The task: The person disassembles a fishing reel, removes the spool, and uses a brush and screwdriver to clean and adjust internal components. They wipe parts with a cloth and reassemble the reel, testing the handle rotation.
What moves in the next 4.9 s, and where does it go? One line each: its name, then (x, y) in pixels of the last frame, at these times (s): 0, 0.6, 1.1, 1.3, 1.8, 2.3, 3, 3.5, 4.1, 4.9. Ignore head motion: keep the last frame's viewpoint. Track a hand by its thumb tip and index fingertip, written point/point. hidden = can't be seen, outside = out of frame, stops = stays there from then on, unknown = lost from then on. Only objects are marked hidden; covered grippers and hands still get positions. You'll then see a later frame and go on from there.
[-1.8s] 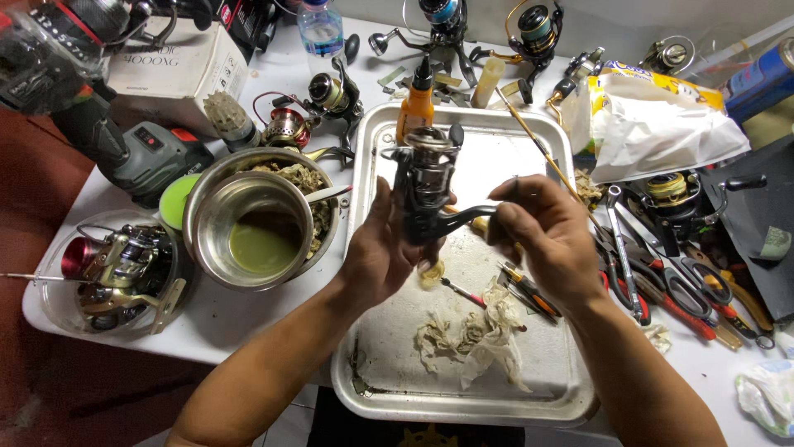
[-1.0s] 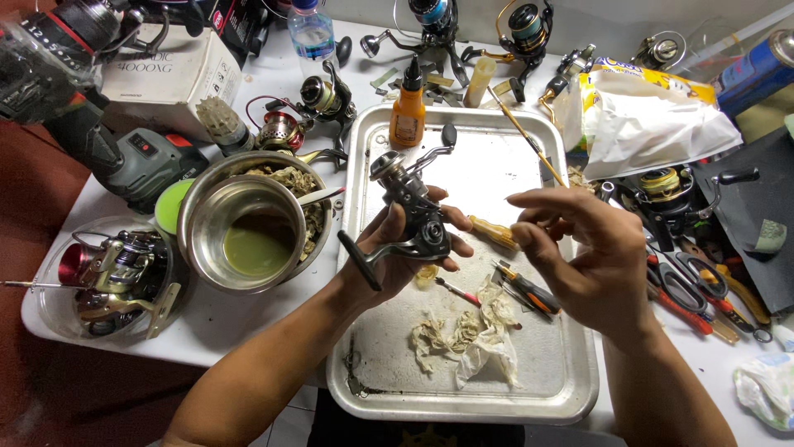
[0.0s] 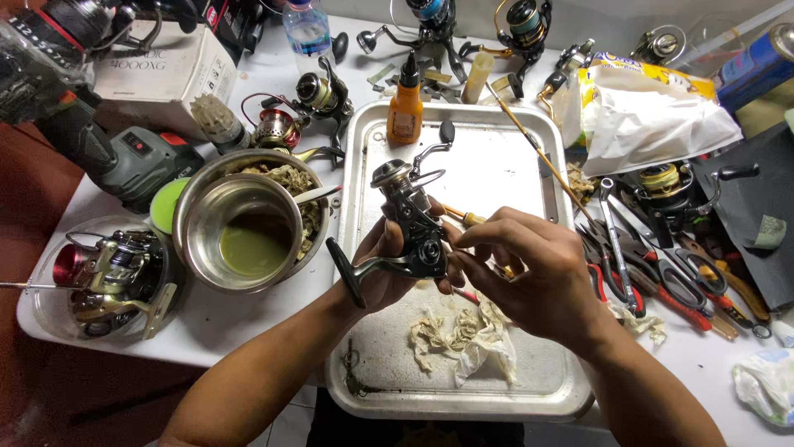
black and silver spinning reel: (412, 227) (423, 233) (415, 220) (414, 221) (422, 227) (415, 223) (424, 243) (413, 228) (383, 194) (400, 216)
orange and black screwdriver: (523, 288) (523, 288) (523, 288) (523, 288) (523, 288) (523, 288) (523, 288) hidden hidden (540, 284)
left hand: (393, 228)/(443, 210) (425, 245)/(448, 218) (391, 207)/(440, 206) (391, 211)/(441, 208) (419, 236)/(452, 231) (391, 217)/(448, 209) (392, 221)/(457, 227) (381, 208)/(462, 246) (368, 195)/(398, 173) (386, 214)/(425, 201)
right hand: (453, 256)/(458, 246) (452, 262)/(457, 262) (471, 271)/(468, 262) (468, 266)/(452, 258) (484, 253)/(481, 226) (483, 241)/(486, 230) (488, 252)/(493, 246) (499, 256)/(518, 252) (463, 304)/(479, 287) (543, 298)/(557, 288)

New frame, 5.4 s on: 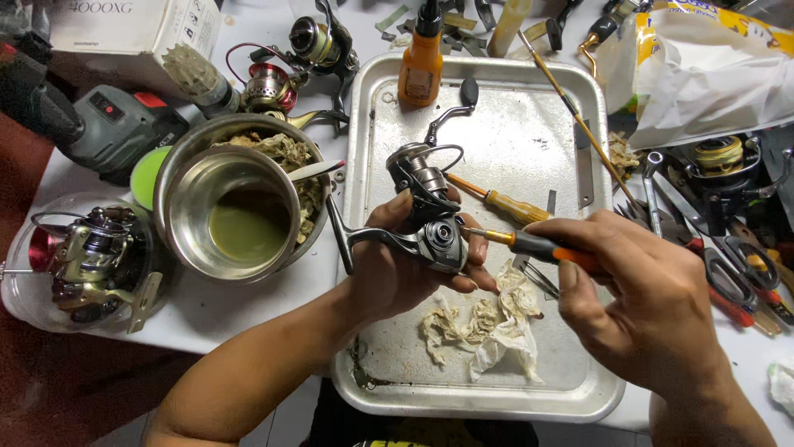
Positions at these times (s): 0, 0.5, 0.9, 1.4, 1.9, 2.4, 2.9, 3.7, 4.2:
black and silver spinning reel: (429, 214) (431, 213) (431, 213) (436, 219) (436, 221) (436, 220) (435, 221) (502, 334) (496, 334)
orange and black screwdriver: (536, 246) (522, 245) (521, 243) (526, 253) (521, 252) (521, 245) (528, 243) (563, 344) (574, 363)
left hand: (415, 195)/(461, 201) (413, 192)/(481, 228) (413, 193)/(483, 230) (424, 204)/(480, 238) (424, 206)/(472, 250) (422, 205)/(468, 219) (420, 206)/(466, 221) (507, 384)/(517, 322) (502, 383)/(513, 320)
right hand: (565, 260)/(534, 233) (536, 256)/(521, 225) (535, 251)/(517, 223) (539, 266)/(522, 237) (539, 261)/(513, 237) (535, 249)/(509, 238) (547, 246)/(517, 236) (567, 356)/(549, 337) (578, 380)/(568, 358)

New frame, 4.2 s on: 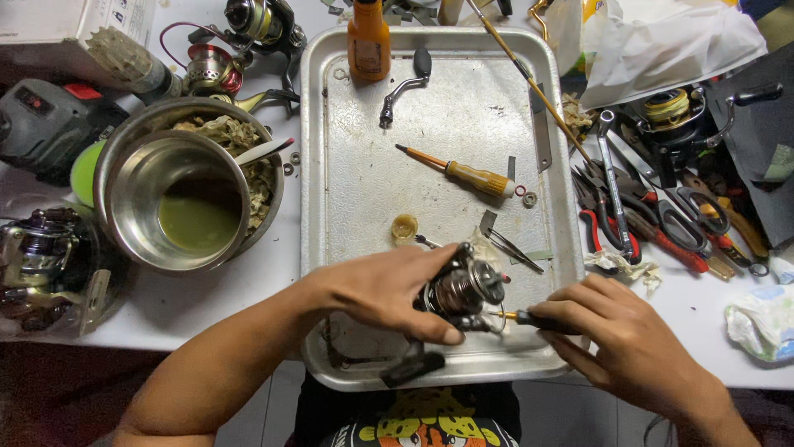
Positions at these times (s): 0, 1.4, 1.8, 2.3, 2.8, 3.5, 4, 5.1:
black and silver spinning reel: (454, 296) (417, 193) (406, 196) (420, 193) (421, 185) stops
orange and black screwdriver: (538, 320) (490, 308) stops
small red ring washer: (520, 190) (467, 213) (448, 205) (463, 208) hidden hidden hidden hidden
left hand: (457, 340)/(473, 282) (416, 216)/(423, 132) (432, 232)/(415, 130) (444, 237)/(436, 159) (440, 240)/(416, 164) (443, 227)/(416, 170) (442, 227)/(414, 151) (436, 218)/(402, 144)
right hand: (540, 335)/(530, 315) (472, 217)/(480, 211) (453, 206)/(464, 203) (465, 207)/(450, 178) (454, 216)/(460, 179) (461, 221)/(462, 195) (463, 212)/(463, 185) (464, 217)/(467, 181)

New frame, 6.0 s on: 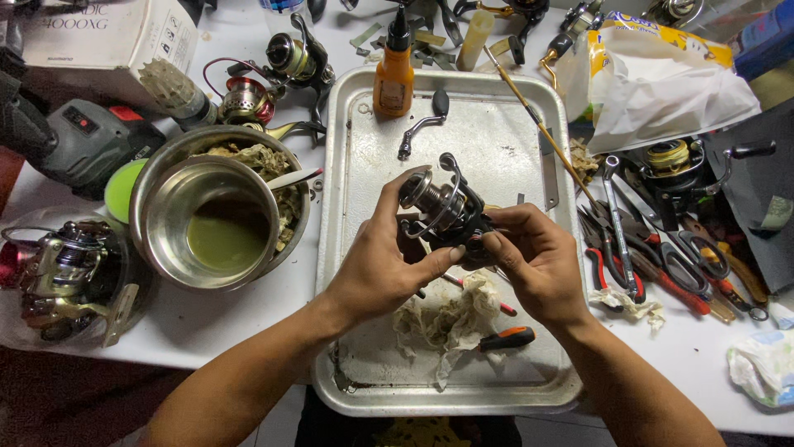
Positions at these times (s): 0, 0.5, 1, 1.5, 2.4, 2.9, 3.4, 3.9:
black and silver spinning reel: (447, 214) (469, 204) (445, 217) (419, 192) (452, 229) (451, 225) (449, 223) (454, 231)
small red ring washer: hidden (495, 228) (472, 236) hidden hidden hidden hidden hidden
small round metal cap: hidden hidden hidden (546, 236) (497, 247) (488, 252) (482, 247) hidden
left hand: (456, 250)/(428, 172) (427, 219)/(449, 175) (466, 232)/(476, 217) (421, 205)/(449, 197) (464, 253)/(466, 210) (462, 260)/(464, 209) (462, 255)/(460, 204) (469, 268)/(470, 216)
right hand: (487, 236)/(483, 219) (515, 215)/(496, 218) (482, 233)/(456, 238) (556, 231)/(565, 210) (495, 244)/(506, 241) (492, 266)/(491, 245) (488, 251)/(482, 235) (476, 253)/(475, 240)

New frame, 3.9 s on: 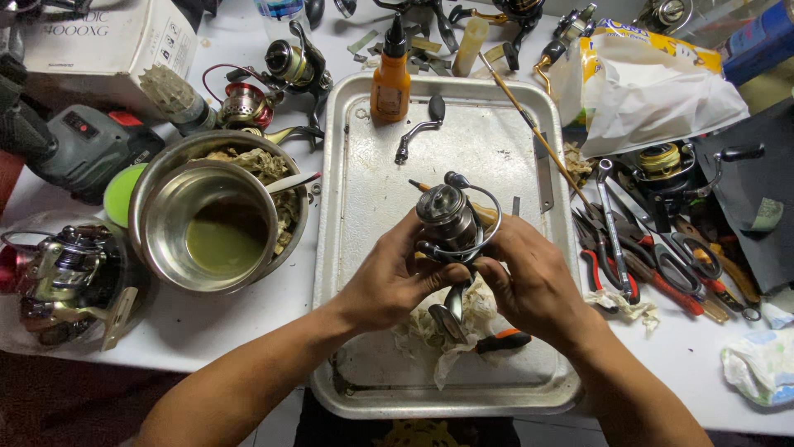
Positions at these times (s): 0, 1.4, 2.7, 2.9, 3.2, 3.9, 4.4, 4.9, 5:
black and silver spinning reel: (452, 233) (450, 227) (446, 232) (448, 232) (447, 229) (433, 221) (427, 214) (431, 226) (434, 230)
left hand: (466, 270)/(467, 219) (467, 256)/(464, 213) (454, 232)/(468, 243) (458, 242)/(465, 232) (464, 252)/(462, 213) (442, 227)/(464, 223) (418, 211)/(458, 219) (450, 259)/(436, 202) (454, 273)/(434, 204)
right hand: (473, 255)/(472, 242) (482, 254)/(486, 275) (485, 258)/(470, 252) (486, 263)/(476, 262) (480, 258)/(476, 261) (515, 235)/(495, 249) (502, 236)/(490, 247) stops

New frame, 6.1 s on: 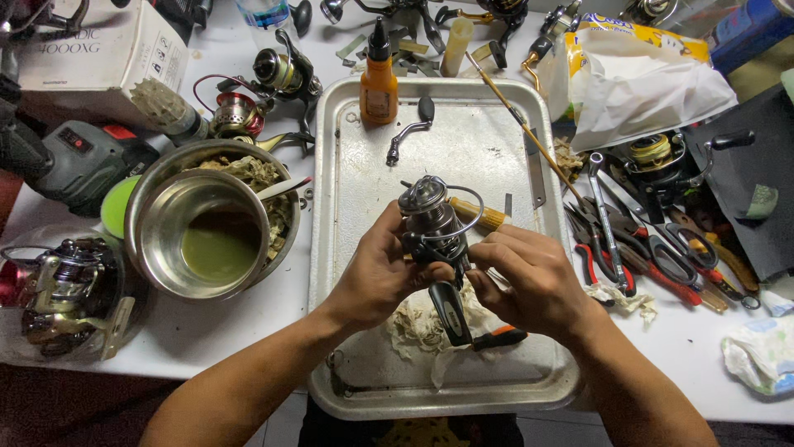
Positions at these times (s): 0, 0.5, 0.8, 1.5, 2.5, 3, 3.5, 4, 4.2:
black and silver spinning reel: (434, 233) (448, 245) (426, 225) (327, 170) (309, 178) (382, 208) (397, 213) (396, 220) (388, 218)
reel crank handle with black knob: (409, 128) (409, 128) (409, 128) (409, 128) (437, 145) (466, 245) (455, 252) (468, 261) (465, 238)
left hand: (449, 270)/(438, 216) (459, 290)/(452, 221) (448, 253)/(428, 201) (285, 169)/(349, 149) (308, 194)/(333, 150) (400, 235)/(417, 199) (420, 252)/(427, 213) (439, 251)/(429, 216) (434, 246)/(422, 204)
right hand: (471, 266)/(468, 266) (480, 268)/(474, 261) (528, 247)/(497, 205) (524, 168)/(517, 175) (443, 146)/(451, 135) (468, 233)/(448, 216) (445, 249)/(433, 226) (454, 277)/(450, 222) (491, 241)/(482, 214)

